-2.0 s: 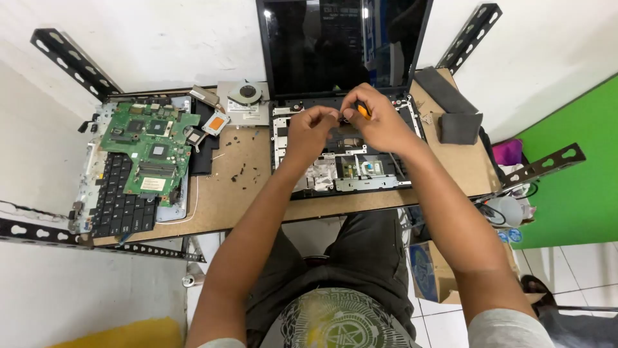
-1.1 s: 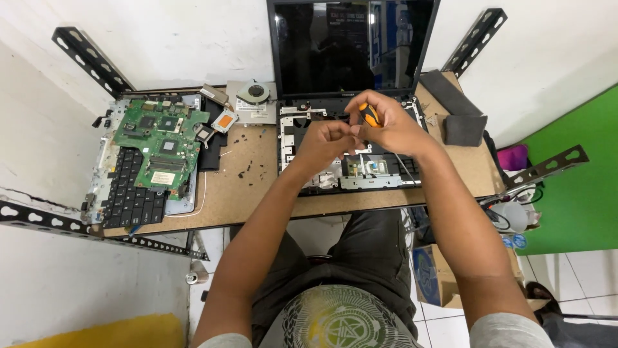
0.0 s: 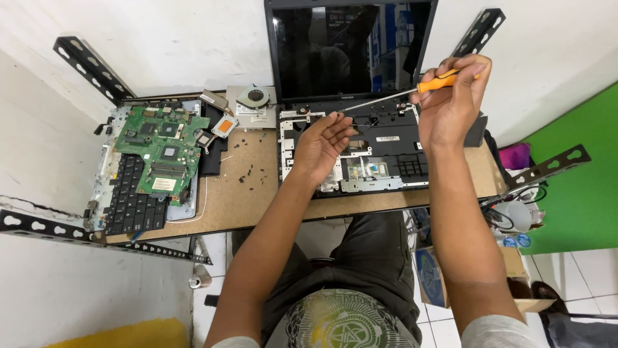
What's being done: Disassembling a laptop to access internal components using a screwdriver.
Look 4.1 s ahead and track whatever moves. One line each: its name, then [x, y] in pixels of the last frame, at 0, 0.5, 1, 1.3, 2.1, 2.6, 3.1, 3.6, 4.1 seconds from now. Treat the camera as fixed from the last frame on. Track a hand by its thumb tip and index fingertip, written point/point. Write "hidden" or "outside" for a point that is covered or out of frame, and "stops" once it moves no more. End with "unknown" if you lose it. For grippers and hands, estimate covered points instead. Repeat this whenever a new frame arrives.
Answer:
orange and black handled screwdriver: [422, 87] [427, 92] [422, 94] [407, 100] [413, 91] [437, 92] [435, 93] [434, 95] [440, 96]
left hand: [337, 115]/[343, 115] [334, 109]/[340, 110] [337, 109]/[341, 110] [329, 108]/[338, 106] [330, 104]/[337, 102] [351, 108]/[355, 108] [349, 112]/[356, 110] stops
right hand: [477, 62]/[458, 69] [485, 72]/[467, 74] [475, 78]/[459, 80] [428, 89]/[433, 88] [408, 89]/[428, 82] [396, 93]/[405, 87] [395, 96]/[404, 90] [395, 96]/[404, 91] [401, 97]/[409, 94]

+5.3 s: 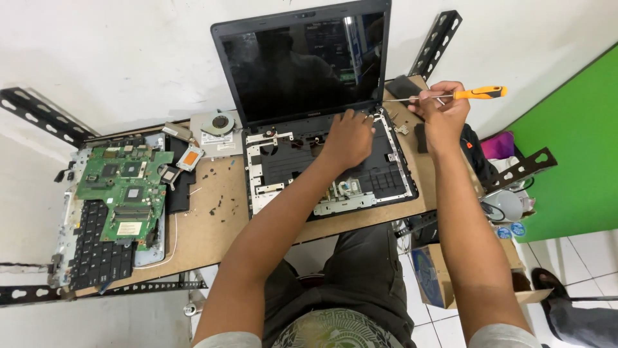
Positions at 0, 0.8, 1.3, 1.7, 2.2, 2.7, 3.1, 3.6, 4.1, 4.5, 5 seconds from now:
orange and black handled screwdriver: [455, 95] [457, 95] [453, 98] [460, 99] [461, 100] [461, 100] [460, 98] [447, 91] [430, 84] [424, 83] [418, 82]
left hand: [372, 130]/[369, 123] [368, 116]/[365, 122] [368, 112]/[362, 122] [371, 117]/[373, 113] [363, 106]/[370, 103] [372, 117]/[378, 118] [373, 119]/[376, 121] [374, 116]/[374, 122] [374, 115]/[372, 122] [374, 115]/[373, 120] [376, 116]/[376, 115]
right hand: [423, 93]/[434, 87] [426, 94]/[436, 88] [422, 96]/[432, 92] [428, 96]/[439, 91] [429, 96]/[440, 93] [429, 97]/[439, 92] [430, 95]/[440, 91] [418, 94]/[426, 88] [406, 91]/[410, 85] [401, 90]/[405, 84] [398, 90]/[402, 83]

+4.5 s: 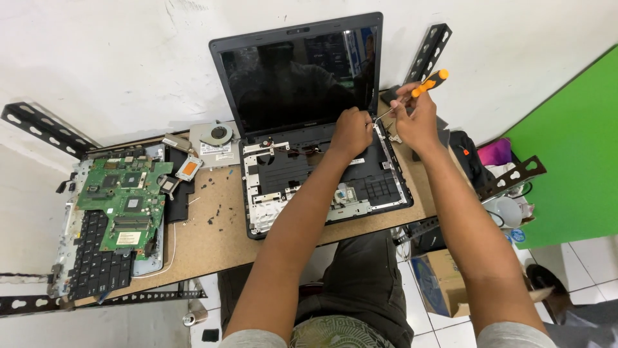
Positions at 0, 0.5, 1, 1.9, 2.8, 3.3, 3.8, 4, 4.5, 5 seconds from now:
orange and black handled screwdriver: [416, 93] [410, 92] [397, 87] [387, 82] [381, 86] [386, 84] [378, 84] [382, 81] stops
left hand: [368, 123]/[368, 128] [371, 125]/[371, 124] [371, 124]/[372, 123] [370, 125]/[370, 122] [371, 115]/[371, 121] [370, 114]/[371, 122] [372, 113]/[372, 119] [372, 112]/[371, 115] [367, 117]/[367, 122] [361, 124]/[359, 131]
right hand: [394, 99]/[398, 93] [391, 99]/[395, 92] [379, 100]/[385, 98] [370, 97]/[385, 102] [371, 100]/[377, 102] [373, 99]/[375, 99] [368, 97]/[378, 102] stops

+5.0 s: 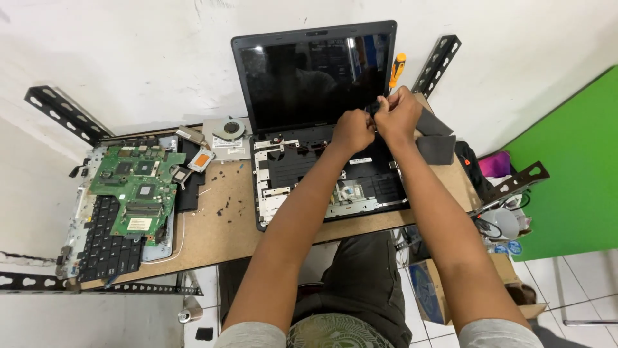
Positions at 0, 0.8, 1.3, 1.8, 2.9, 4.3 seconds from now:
orange and black handled screwdriver: [392, 84] [389, 83] [394, 83] [439, 82] [435, 94] [413, 90]
right hand: [380, 98]/[392, 105] [379, 96]/[390, 105] [380, 97]/[391, 104] [419, 99]/[429, 103] [417, 108]/[427, 110] [386, 99]/[396, 103]

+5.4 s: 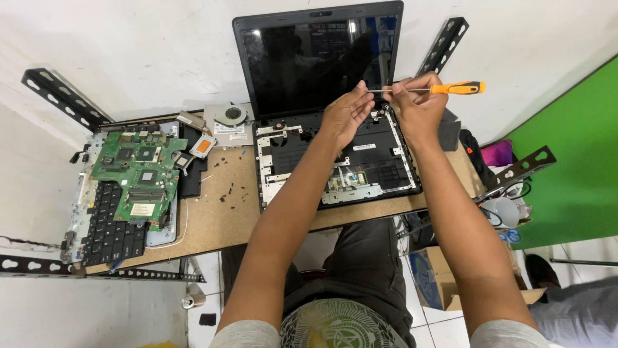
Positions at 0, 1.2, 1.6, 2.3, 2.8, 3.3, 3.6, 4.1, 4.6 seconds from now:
orange and black handled screwdriver: [432, 89] [442, 88] [441, 88] [432, 74] [409, 71] [406, 69] [405, 70] stops
left hand: [364, 83]/[366, 89] [374, 86]/[372, 94] [373, 88]/[372, 95] [364, 96]/[365, 100] [367, 115]/[371, 113] [369, 116]/[372, 116] stops
right hand: [397, 81]/[405, 87] [403, 83]/[415, 87] [403, 84]/[414, 87] [402, 82]/[410, 82] [386, 86]/[400, 84] stops

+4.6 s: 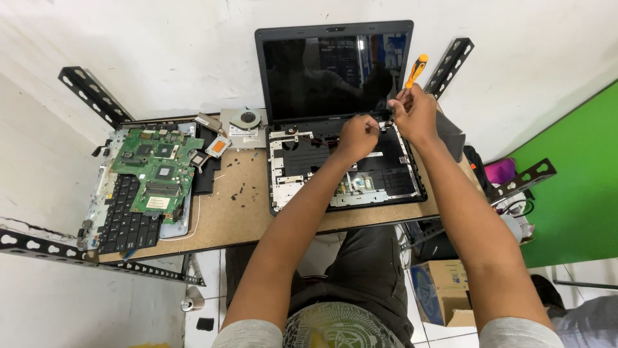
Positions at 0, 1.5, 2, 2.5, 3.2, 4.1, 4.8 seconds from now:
orange and black handled screwdriver: [408, 85] [400, 80] [400, 78] [401, 78] [399, 80] [403, 84] [394, 82]
left hand: [375, 129]/[380, 129] [405, 80]/[406, 74] [406, 79]/[405, 73] [407, 79]/[400, 82] [405, 82]/[400, 80] [410, 85]/[406, 80] [404, 82]/[394, 76]
right hand: [390, 99]/[403, 99] [398, 96]/[390, 95] [391, 91]/[390, 89] [391, 90]/[391, 94] [392, 94]/[397, 106] [397, 87]/[396, 106] [391, 104]/[392, 108]

